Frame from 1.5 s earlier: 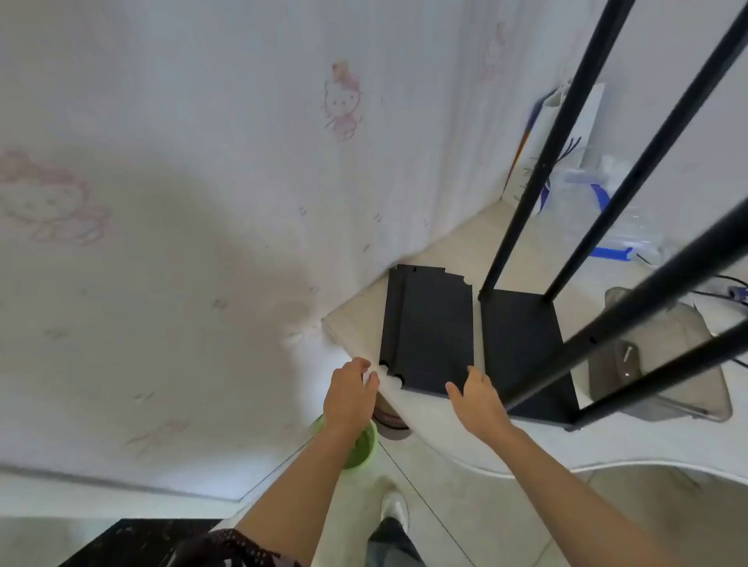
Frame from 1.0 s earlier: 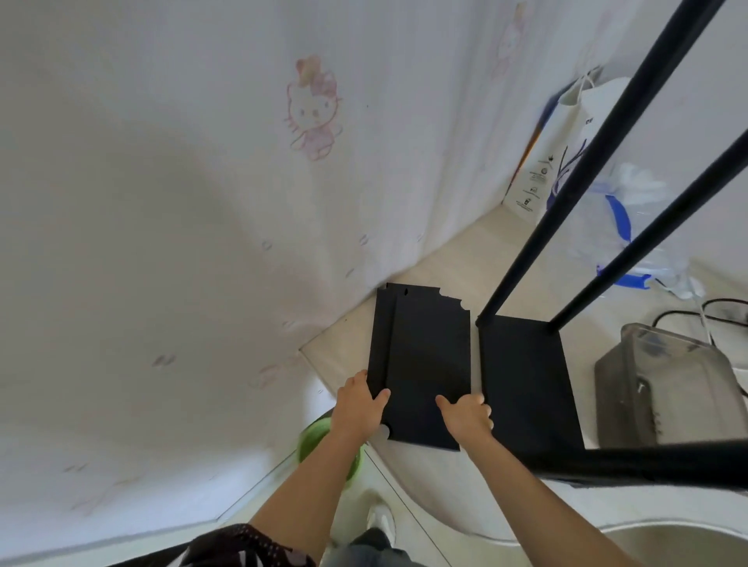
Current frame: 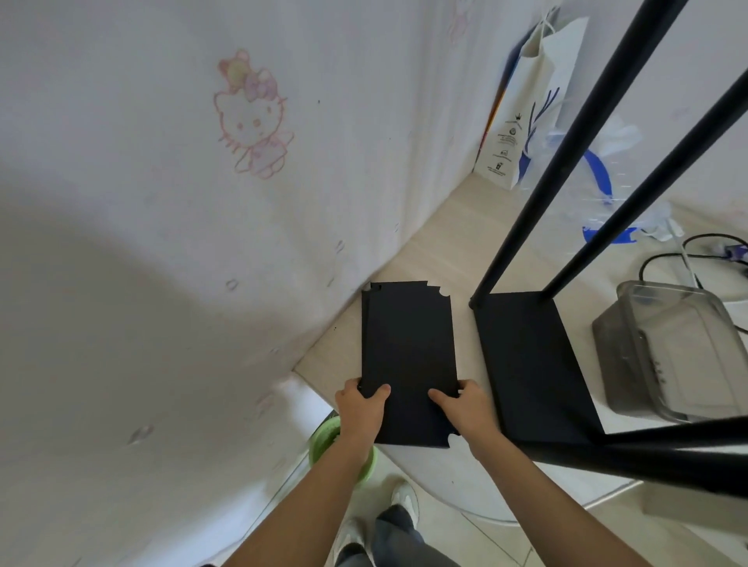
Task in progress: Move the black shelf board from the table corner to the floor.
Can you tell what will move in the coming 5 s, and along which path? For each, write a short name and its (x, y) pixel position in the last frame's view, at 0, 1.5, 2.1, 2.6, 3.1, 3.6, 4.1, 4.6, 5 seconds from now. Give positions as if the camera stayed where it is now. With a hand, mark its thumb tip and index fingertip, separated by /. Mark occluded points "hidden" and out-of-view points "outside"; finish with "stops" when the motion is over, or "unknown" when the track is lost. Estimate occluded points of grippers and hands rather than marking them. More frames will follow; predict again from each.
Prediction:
stack of black shelf boards: (408, 362) outside outside outside outside outside outside outside outside
left hand: (388, 383)/(367, 381) outside outside outside outside outside outside outside outside
right hand: (429, 391)/(450, 389) outside outside outside outside outside outside outside outside

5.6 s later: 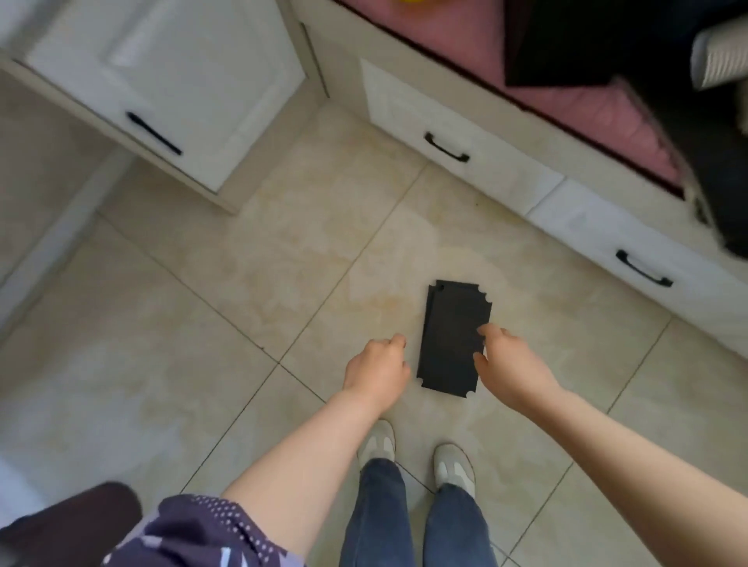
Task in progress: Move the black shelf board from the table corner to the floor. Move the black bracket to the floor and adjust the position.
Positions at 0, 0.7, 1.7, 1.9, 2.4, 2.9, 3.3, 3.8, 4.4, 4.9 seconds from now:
left hand: (400, 358)/(399, 343) outside unknown
right hand: (483, 350)/(485, 328) outside/(210, 479) unknown

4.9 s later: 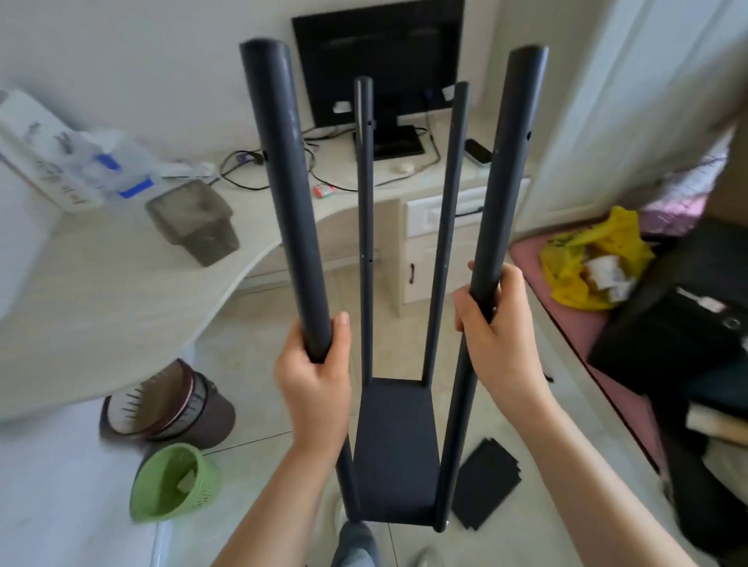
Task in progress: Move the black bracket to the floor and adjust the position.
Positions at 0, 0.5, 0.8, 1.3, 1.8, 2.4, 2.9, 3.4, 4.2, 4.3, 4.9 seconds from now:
black four-post bracket: (397, 450) (504, 534) (530, 559) outside outside outside outside outside outside stops
left hand: (340, 313)/(334, 342) (531, 338)/(525, 353) (605, 430)/(598, 439) outside outside outside outside outside outside outside (312, 414)/(319, 403)
right hand: (460, 290)/(470, 276) (622, 433)/(636, 429) (693, 544)/(712, 544) outside outside outside outside outside outside outside (391, 436)/(395, 424)

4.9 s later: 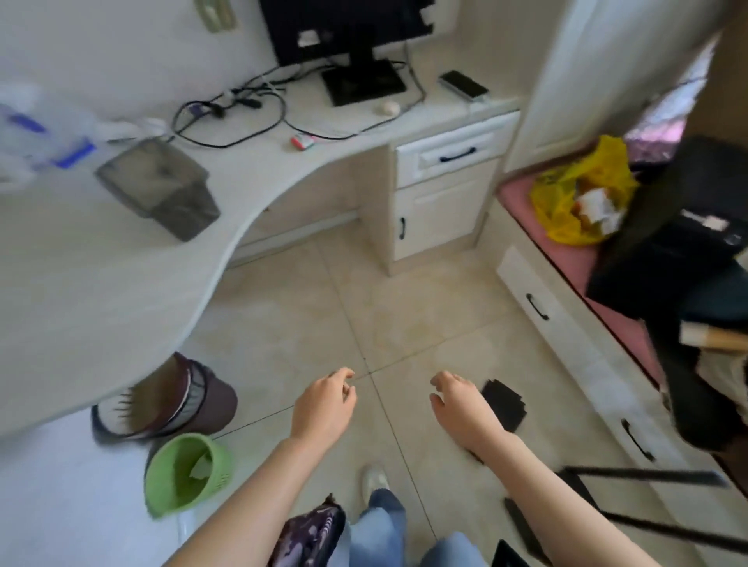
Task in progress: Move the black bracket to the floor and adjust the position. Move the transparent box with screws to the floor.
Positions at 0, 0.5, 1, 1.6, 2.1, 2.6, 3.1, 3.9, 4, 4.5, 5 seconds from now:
transparent gray box with screws: (160, 187) (160, 187) (160, 187) (159, 184) (172, 192) (187, 208) (252, 217) (446, 375) (476, 406) (611, 522) outside
left hand: (349, 383)/(351, 370) (235, 344)/(238, 336) (152, 257)/(153, 251) (103, 167)/(106, 164) (123, 157)/(114, 148) (132, 175)/(128, 178) (195, 190)/(193, 190) (397, 323)/(393, 316) (427, 347)/(425, 338) (579, 434)/(576, 427) (726, 499)/(724, 485)
right hand: (435, 390)/(434, 378) (309, 315)/(309, 311) (233, 239)/(234, 241) (185, 192)/(191, 202) (180, 193)/(180, 202) (201, 200)/(205, 204) (284, 207)/(288, 209) (509, 419)/(509, 423) (543, 464)/(546, 468) outside outside

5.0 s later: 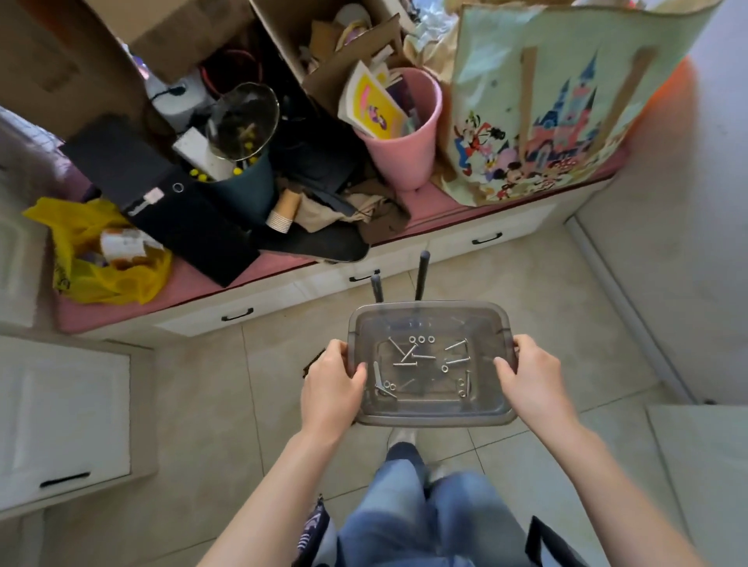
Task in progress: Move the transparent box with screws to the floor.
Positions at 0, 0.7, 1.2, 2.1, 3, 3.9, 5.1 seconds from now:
transparent gray box with screws: (431, 364) (573, 322) (599, 326) (495, 357) (490, 364) (490, 353) (493, 367)
left hand: (360, 362)/(350, 361) (503, 336)/(500, 344) (562, 351)/(552, 354) (482, 377)/(483, 381) (475, 379)/(472, 390) (470, 360)/(467, 356) (458, 395)/(443, 382)
right hand: (500, 360)/(509, 353) (620, 305)/(618, 292) (632, 301)/(627, 287) (513, 339)/(506, 323) (508, 351)/(508, 335) (506, 363)/(509, 350) (489, 359)/(483, 351)

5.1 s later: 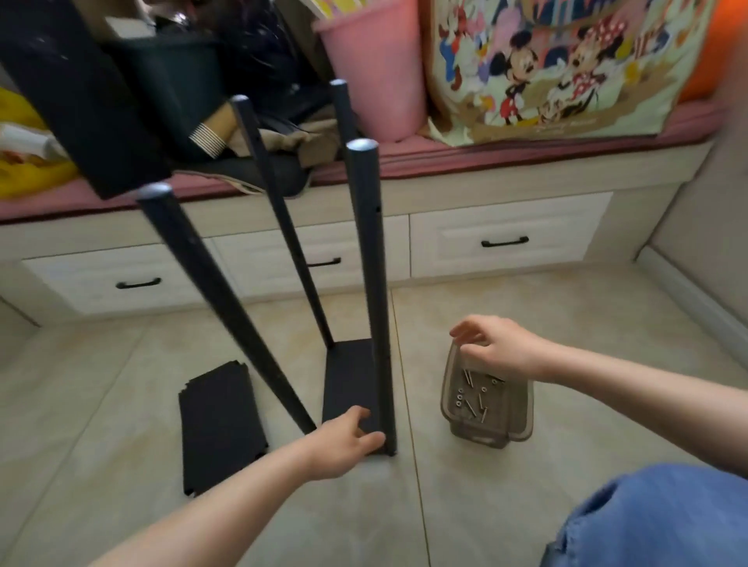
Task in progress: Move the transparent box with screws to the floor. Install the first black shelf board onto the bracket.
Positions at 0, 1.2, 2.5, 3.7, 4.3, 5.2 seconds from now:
black four-post bracket: (353, 386) (345, 403) (354, 416) (352, 415) (338, 398) (318, 408)
left hand: (385, 430)/(367, 407) (264, 324)/(262, 313) (234, 303)/(234, 288) (248, 330)/(251, 299) (211, 305)/(207, 262) (150, 356)/(156, 359)
right hand: (462, 346)/(452, 336) (376, 313)/(373, 285) (256, 366)/(263, 341) (446, 262)/(447, 241) (422, 268)/(427, 246) (352, 357)/(358, 360)

